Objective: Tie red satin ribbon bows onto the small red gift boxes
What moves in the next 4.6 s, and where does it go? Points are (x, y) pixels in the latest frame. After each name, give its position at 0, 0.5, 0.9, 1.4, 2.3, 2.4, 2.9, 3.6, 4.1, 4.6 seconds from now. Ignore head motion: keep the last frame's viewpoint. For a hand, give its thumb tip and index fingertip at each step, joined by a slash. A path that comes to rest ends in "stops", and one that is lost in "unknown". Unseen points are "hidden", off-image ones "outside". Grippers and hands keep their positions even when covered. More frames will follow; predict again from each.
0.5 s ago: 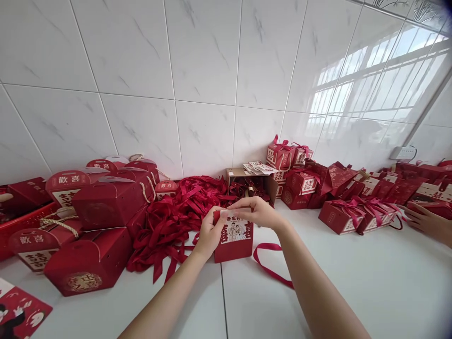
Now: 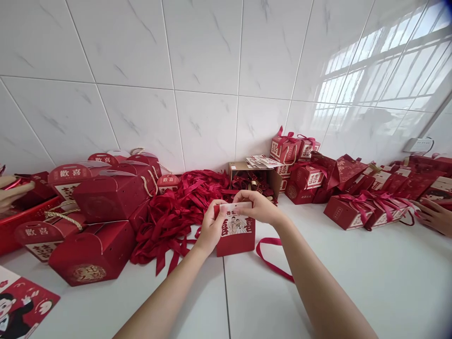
flat red gift box: (235, 233) (235, 234) (235, 231) (236, 230) (229, 232) (236, 244) (283, 304) (283, 300) (237, 239) (235, 227)
printed wedding couple card: (236, 222) (235, 224) (233, 221) (233, 221) (234, 223) (243, 240) (285, 304) (279, 291) (236, 220) (240, 217)
dark red handle strap: hidden hidden hidden hidden (262, 170) (290, 176) (323, 256) (308, 208) (245, 190) (235, 248)
left hand: (227, 206)/(227, 207) (230, 207)/(227, 207) (232, 209)/(226, 210) (233, 208)/(227, 210) (236, 210)/(235, 211) (245, 224)/(248, 226) (278, 297)/(286, 295) (279, 263)/(280, 262) (234, 199)/(234, 197) (239, 212)/(245, 209)
right hand: (235, 211)/(236, 207) (232, 212)/(235, 208) (269, 180)/(261, 182) (253, 206)/(255, 205) (263, 184)/(261, 186) (276, 196)/(266, 196) (296, 239)/(291, 237) (300, 217)/(300, 218) (255, 209)/(258, 203) (249, 221)/(248, 222)

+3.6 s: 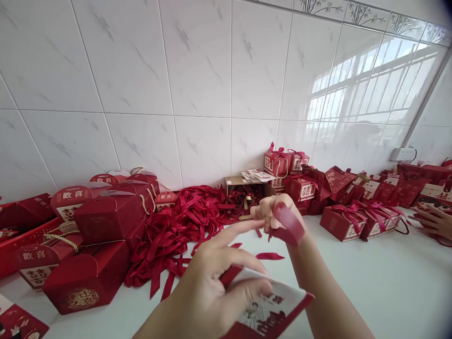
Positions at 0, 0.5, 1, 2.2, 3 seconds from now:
flat red gift box: (265, 309) (228, 254) (224, 242) (238, 235) (236, 251)
printed wedding couple card: (267, 303) (229, 236) (229, 233) (233, 238) (243, 245)
dark red handle strap: (288, 222) (235, 207) (224, 262) (203, 263) (208, 266)
left hand: (262, 274)/(264, 273) (226, 216)/(225, 214) (228, 228)/(232, 225) (208, 256)/(224, 241) (218, 272)/(235, 251)
right hand: (279, 231)/(283, 231) (244, 225)/(246, 218) (237, 236)/(234, 236) (232, 253)/(246, 255) (224, 262)/(238, 250)

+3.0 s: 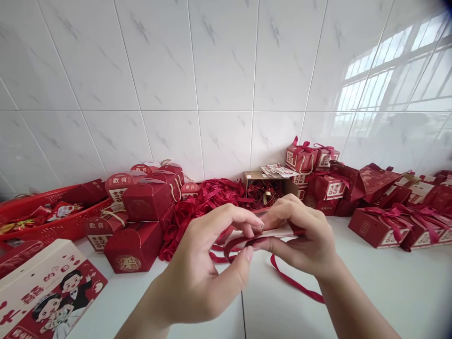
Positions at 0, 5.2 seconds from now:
left hand: (248, 252)/(266, 234) (229, 263)/(237, 231)
right hand: (253, 244)/(266, 235) (255, 229)/(256, 234)

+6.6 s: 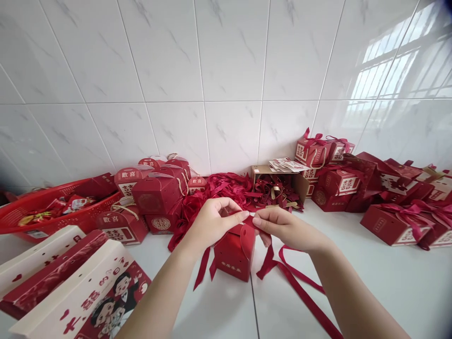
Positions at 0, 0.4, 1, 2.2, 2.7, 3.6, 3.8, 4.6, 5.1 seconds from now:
small red gift box with rounded flaps: (235, 250) (235, 253) (236, 253) (239, 252) (238, 251) (260, 266) (260, 266) (260, 262) (254, 270)
red satin ribbon: (268, 250) (279, 247) (279, 258) (268, 259) (268, 232) (275, 260) (275, 260) (233, 232) (265, 250)
left hand: (250, 212)/(245, 217) (239, 234)/(244, 232) (240, 231)/(240, 236) (241, 206)/(241, 214) (230, 241)/(229, 236) (241, 244)/(244, 235) (245, 243)/(244, 239) (198, 194)/(192, 193) (251, 248)/(234, 248)
right hand: (251, 219)/(263, 238) (264, 232)/(279, 246) (255, 239)/(269, 252) (246, 220)/(246, 225) (354, 190)/(348, 189) (257, 235)/(263, 238) (253, 236)/(256, 241) (295, 240)/(294, 245) (274, 250)/(274, 259)

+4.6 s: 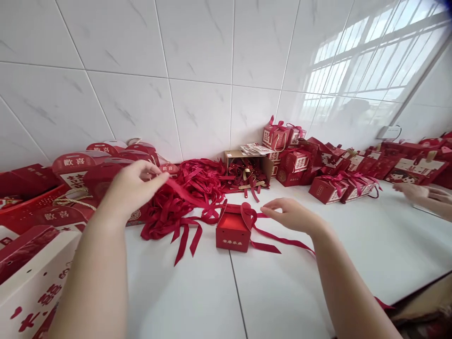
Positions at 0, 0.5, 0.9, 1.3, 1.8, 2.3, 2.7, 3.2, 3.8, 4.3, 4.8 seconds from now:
small red gift box with rounded flaps: (234, 229) (229, 237) (229, 246) (226, 243) (226, 243) (226, 243) (226, 243) (226, 243) (228, 250) (234, 264) (242, 283)
red satin ribbon: (208, 207) (238, 219) (240, 227) (237, 222) (234, 225) (232, 219) (223, 221) (223, 220) (242, 203) (247, 208) (237, 168)
left hand: (170, 175)/(163, 176) (225, 219)/(210, 223) (215, 232)/(197, 239) (198, 239)/(192, 230) (202, 259)/(210, 264) (199, 244)/(198, 228) (184, 229)/(187, 227) (168, 213)/(169, 211) (209, 154)/(212, 159) (210, 151)/(212, 152) (226, 180)/(218, 172)
right hand: (261, 206)/(261, 211) (245, 218)/(245, 227) (254, 223)/(253, 233) (257, 224)/(254, 212) (244, 229)/(261, 251) (252, 219)/(255, 214) (254, 215)/(254, 216) (271, 204)/(273, 206) (253, 152)/(247, 157) (263, 140)/(259, 159) (252, 170)/(245, 171)

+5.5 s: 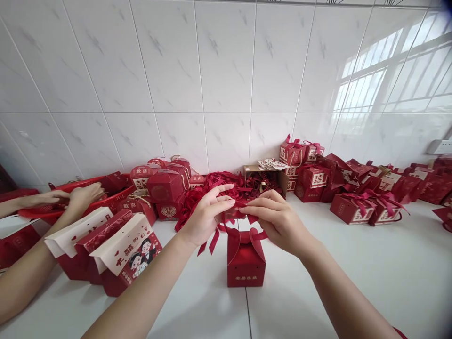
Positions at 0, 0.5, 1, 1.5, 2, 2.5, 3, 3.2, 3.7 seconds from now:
red satin ribbon: (239, 209) (246, 204) (245, 243) (246, 242) (249, 245) (249, 245) (264, 234) (261, 234) (252, 240)
left hand: (235, 199)/(235, 185) (234, 210)/(227, 178) (185, 247)/(196, 236) (232, 244)/(229, 237) (237, 248)/(229, 254) (232, 243)/(213, 252) (256, 238)/(253, 245) (248, 230)/(246, 237) (241, 238)/(235, 236)
right hand: (259, 213)/(239, 212) (266, 214)/(255, 208) (306, 248)/(306, 259) (264, 235)/(270, 250) (260, 240)/(274, 255) (272, 239)/(282, 255) (275, 234)/(277, 245) (267, 237)/(264, 239) (255, 235)/(251, 241)

